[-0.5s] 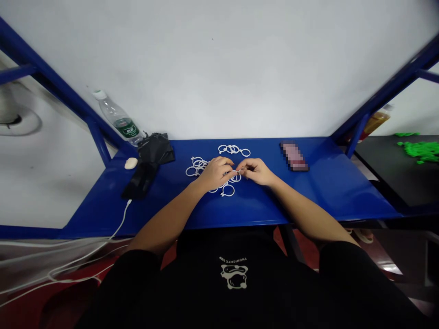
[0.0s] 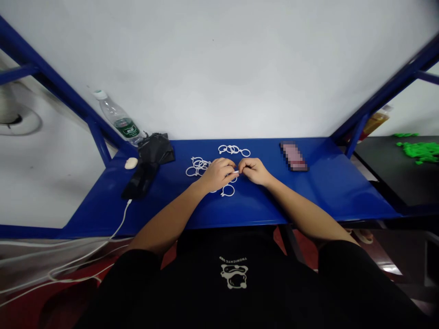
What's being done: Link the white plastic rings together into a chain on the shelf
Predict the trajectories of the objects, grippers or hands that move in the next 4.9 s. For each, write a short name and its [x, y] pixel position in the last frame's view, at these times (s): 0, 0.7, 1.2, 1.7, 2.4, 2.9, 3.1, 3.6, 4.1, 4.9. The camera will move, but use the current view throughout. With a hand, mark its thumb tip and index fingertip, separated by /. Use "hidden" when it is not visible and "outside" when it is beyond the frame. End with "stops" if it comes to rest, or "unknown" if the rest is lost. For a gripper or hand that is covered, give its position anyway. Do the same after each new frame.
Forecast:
white plastic ring: [246, 153] [245, 162] [244, 163] [244, 164] [238, 164] [240, 170] stops
white plastic ring: [223, 148] [223, 148] [223, 149] [220, 156] [217, 163] hidden hidden hidden hidden hidden
white plastic ring: hidden hidden hidden hidden hidden hidden hidden hidden [257, 150] [246, 153]
left hand: [238, 174]/[234, 176] [233, 169]/[228, 173] [222, 154]/[224, 153] [218, 158]/[223, 155] [216, 162]/[216, 163] [221, 155]/[219, 155] [224, 155]/[221, 157] [219, 156]/[224, 154] [218, 159]/[225, 160] [220, 165]/[228, 169]
right hand: [243, 171]/[240, 173] [244, 164]/[241, 163] [245, 164]/[240, 165] [247, 164]/[242, 166] [245, 165]/[237, 159] [244, 155]/[241, 153] [238, 152]/[236, 150] [235, 150]/[234, 150] [258, 145]/[255, 147] [252, 156]/[245, 158]

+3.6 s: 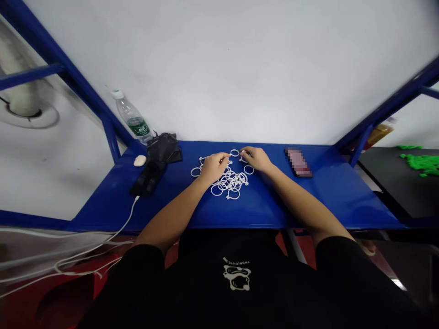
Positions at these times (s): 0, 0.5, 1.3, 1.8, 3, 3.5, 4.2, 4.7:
white plastic ring: [244, 154] [245, 159] [245, 159] [245, 159] [246, 167] [248, 173] hidden hidden
white plastic ring: hidden [262, 154] [252, 157] hidden hidden hidden [249, 162] [247, 162]
left hand: [226, 158]/[231, 157] [225, 162]/[232, 163] [227, 167]/[234, 171] [231, 166]/[233, 165] [231, 157]/[234, 151] [228, 155]/[230, 156] [221, 157]/[228, 153] [228, 162]/[233, 159]
right hand: [241, 154]/[240, 154] [265, 150]/[261, 151] [258, 160]/[250, 162] [249, 167]/[244, 160] [246, 167]/[246, 166] [251, 162]/[246, 157] [253, 163]/[248, 167] [251, 163]/[245, 160]

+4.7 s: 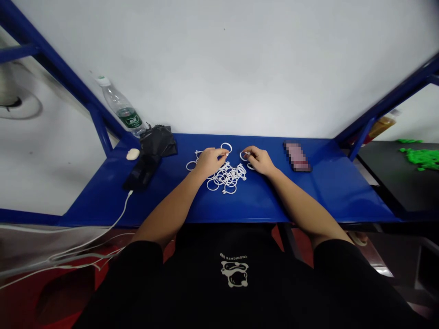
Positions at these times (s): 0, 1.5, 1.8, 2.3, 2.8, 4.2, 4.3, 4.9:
left hand: [225, 155]/[230, 152] [222, 157]/[229, 152] [224, 157]/[229, 154] [223, 157]/[225, 157] [222, 157]/[222, 158] [223, 158]/[224, 160] [222, 158]/[228, 158] [222, 159]/[228, 153]

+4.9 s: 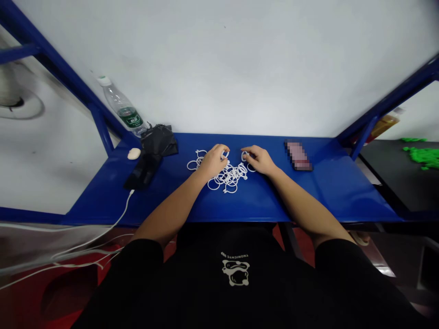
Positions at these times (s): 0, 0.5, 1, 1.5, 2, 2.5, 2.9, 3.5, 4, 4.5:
pile of white plastic rings: [225, 175] [224, 173] [227, 165] [225, 160] [230, 153] [230, 150] stops
white plastic ring: hidden hidden hidden hidden hidden hidden hidden [238, 154] [237, 161] [238, 164]
left hand: [223, 158]/[228, 153] [224, 171]/[219, 149] [233, 179]/[228, 152] [218, 177]/[213, 147] [228, 156]/[222, 138] [230, 167]/[224, 143] [223, 157]/[225, 145] [236, 158]/[238, 150] [236, 159]/[237, 159] [236, 161]/[237, 163]
right hand: [243, 156]/[240, 151] [235, 175]/[235, 148] [233, 173]/[233, 151] [233, 172]/[236, 146] [238, 159]/[241, 142] [236, 162]/[238, 145] [241, 158]/[239, 156] [241, 159]/[239, 159] [239, 161]/[238, 160] [240, 163]/[241, 165]

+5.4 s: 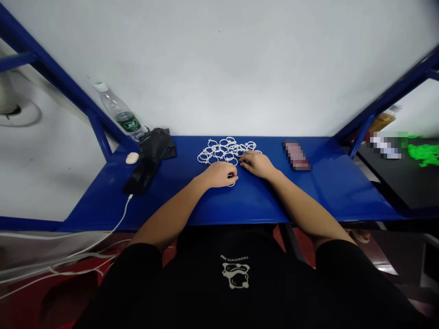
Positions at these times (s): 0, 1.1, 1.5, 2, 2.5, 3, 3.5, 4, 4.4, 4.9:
white plastic ring: hidden [237, 159] [236, 158] [236, 161] [237, 163] [230, 173] [218, 193] stops
white plastic ring: hidden hidden hidden hidden hidden hidden [245, 154] [240, 159] [235, 159] [236, 162]
left hand: [236, 176]/[233, 179] [235, 164]/[233, 168] [237, 162]/[231, 166] [235, 161]/[237, 160] [235, 161]/[237, 161] [233, 172]/[235, 174] [237, 176]/[235, 177] [238, 166]/[237, 166] [236, 160]/[235, 160] [235, 161]/[235, 162]

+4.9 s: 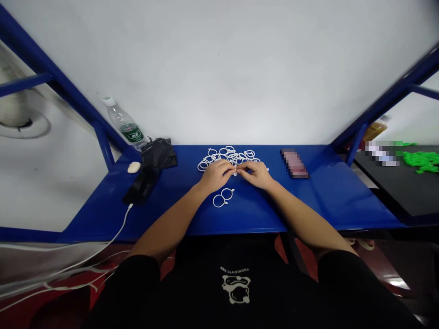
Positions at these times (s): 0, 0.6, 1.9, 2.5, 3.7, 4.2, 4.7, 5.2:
white plastic ring: [235, 170] [233, 194] stops
white plastic ring: hidden [263, 167] [237, 178] [240, 194] [241, 198] stops
white plastic ring: hidden hidden hidden [253, 164] [242, 171] [239, 177] [243, 189] [242, 189]
left hand: [235, 169]/[235, 170] [236, 185]/[234, 187] [238, 174]/[236, 175] [241, 192]/[238, 188] [236, 172]/[238, 166] [235, 174]/[235, 177] [237, 187]/[237, 190] [236, 176]/[237, 176]
right hand: [238, 170]/[237, 170] [263, 166]/[261, 161] [239, 174]/[238, 175] [251, 163]/[250, 162] [243, 168]/[241, 169] [250, 160]/[249, 160] [253, 160]/[249, 155] [250, 162]/[247, 161]

